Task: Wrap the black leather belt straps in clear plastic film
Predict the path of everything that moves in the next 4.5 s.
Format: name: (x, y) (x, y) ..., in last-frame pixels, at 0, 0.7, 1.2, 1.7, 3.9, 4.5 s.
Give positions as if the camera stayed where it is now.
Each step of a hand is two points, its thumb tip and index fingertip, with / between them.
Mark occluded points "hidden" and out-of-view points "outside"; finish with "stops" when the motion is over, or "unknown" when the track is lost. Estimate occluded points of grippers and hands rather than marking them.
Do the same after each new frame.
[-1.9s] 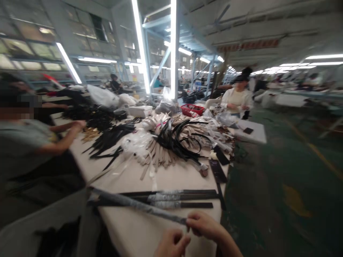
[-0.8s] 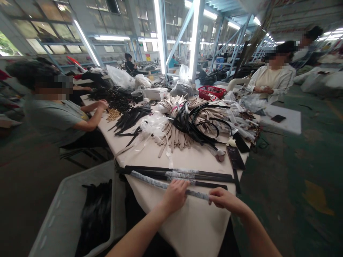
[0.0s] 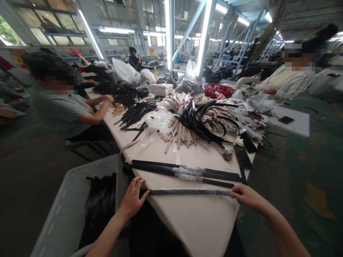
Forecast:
black leather strap: (185, 192) (150, 194) (171, 164) (177, 166) (191, 171) (191, 171)
clear plastic sleeve: (192, 192) (186, 193) (192, 172) (189, 172) (196, 171) (196, 171)
clear plastic sleeve: hidden hidden hidden hidden (183, 160) (183, 170)
left hand: (147, 189)/(146, 182) (129, 200)/(131, 197) (135, 160)/(135, 161) (220, 189)/(218, 186) (183, 154)/(182, 154) (183, 169)/(182, 169)
right hand: (230, 194)/(233, 200) (155, 193)/(154, 190) (214, 187)/(211, 184) (225, 185)/(227, 196) unknown

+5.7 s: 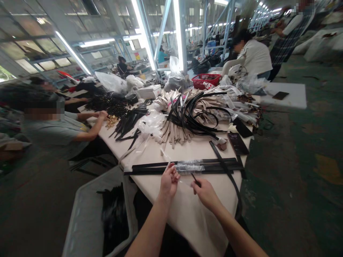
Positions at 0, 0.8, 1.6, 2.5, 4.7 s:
black leather strap: (238, 211) (251, 205) (250, 202) (236, 209) (237, 176)
clear plastic sleeve: (169, 161) (162, 171) (174, 172) (177, 172) (173, 164)
left hand: (175, 168)/(174, 165) (144, 157)/(150, 161) (139, 166)/(138, 164) (137, 169)/(135, 164) unknown
right hand: (192, 183)/(193, 190) (210, 193)/(206, 193) (214, 184)/(215, 189) (225, 174)/(226, 177) (224, 168)/(224, 171)

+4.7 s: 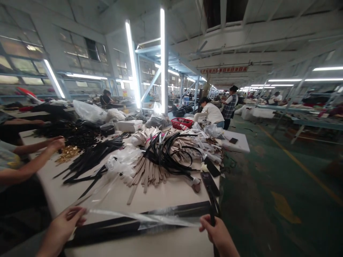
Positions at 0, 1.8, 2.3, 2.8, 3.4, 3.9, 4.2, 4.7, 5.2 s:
black leather strap: (214, 228) hidden hidden hidden (165, 243) (161, 251) (157, 254) outside (163, 253)
clear plastic sleeve: (145, 218) hidden hidden (136, 211) (141, 202) (134, 210) (130, 213) (136, 218) (142, 224)

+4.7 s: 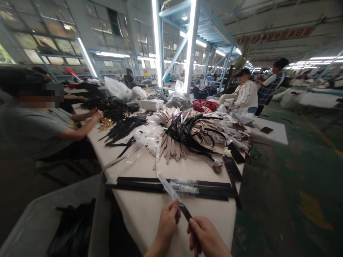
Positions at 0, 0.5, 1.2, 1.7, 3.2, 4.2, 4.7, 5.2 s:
black leather strap: (185, 213) (185, 209) (184, 205) (177, 219) (178, 215) (149, 203) (172, 206) (173, 190)
clear plastic sleeve: (162, 178) (167, 184) (157, 182) (153, 186) (186, 217) (178, 209) (182, 208) (178, 189)
left hand: (179, 200)/(179, 214) (181, 204)/(182, 220) (188, 209)/(189, 225) (181, 227)/(190, 211) (161, 209)/(168, 193) (99, 202)/(100, 199) (205, 222)/(203, 209) (190, 197)/(189, 180)
right hand: (188, 216)/(187, 232) (191, 215)/(191, 226) (195, 217)/(195, 228) (202, 240)/(203, 238) (219, 220)/(224, 228) (196, 214)/(192, 205) (210, 212)/(214, 225) (215, 173)/(214, 174)

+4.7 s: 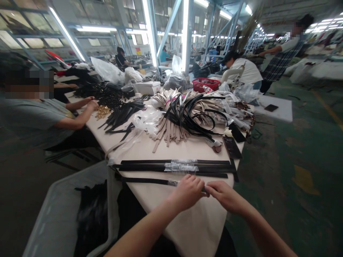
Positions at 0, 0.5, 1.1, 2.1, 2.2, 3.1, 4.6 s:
black leather strap: (171, 183) (172, 169) (173, 165) stops
clear plastic sleeve: (181, 184) (178, 168) (180, 164) stops
black leather strap: hidden hidden (178, 112) (183, 164) (186, 169) hidden (195, 200)
clear plastic sleeve: hidden hidden hidden (130, 138) (139, 143) (162, 161) (177, 173)
left hand: (202, 195)/(201, 184) (189, 174)/(188, 160) (189, 168)/(191, 158) (133, 147)/(132, 149) (142, 153)/(142, 154) (178, 189)/(180, 189) (170, 173)/(174, 172)
right hand: (207, 186)/(210, 197) (213, 152)/(212, 153) (187, 123)/(186, 123) (193, 183)/(189, 184) (191, 183)/(185, 189) unknown

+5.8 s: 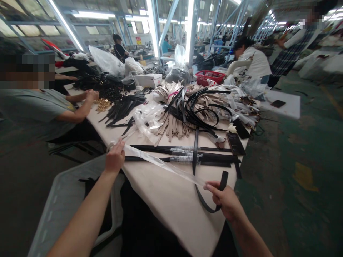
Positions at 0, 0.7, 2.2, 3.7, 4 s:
black leather strap: (201, 200) (200, 203) hidden (195, 180) (197, 183)
clear plastic sleeve: (161, 164) (174, 163) (162, 169) (162, 168) (165, 171)
left hand: (124, 150)/(126, 141) (171, 171)/(172, 174) (192, 184)/(192, 186) (174, 186)/(177, 194) (172, 185)/(177, 193)
right hand: (208, 185)/(206, 183) (198, 186)/(198, 188) unknown

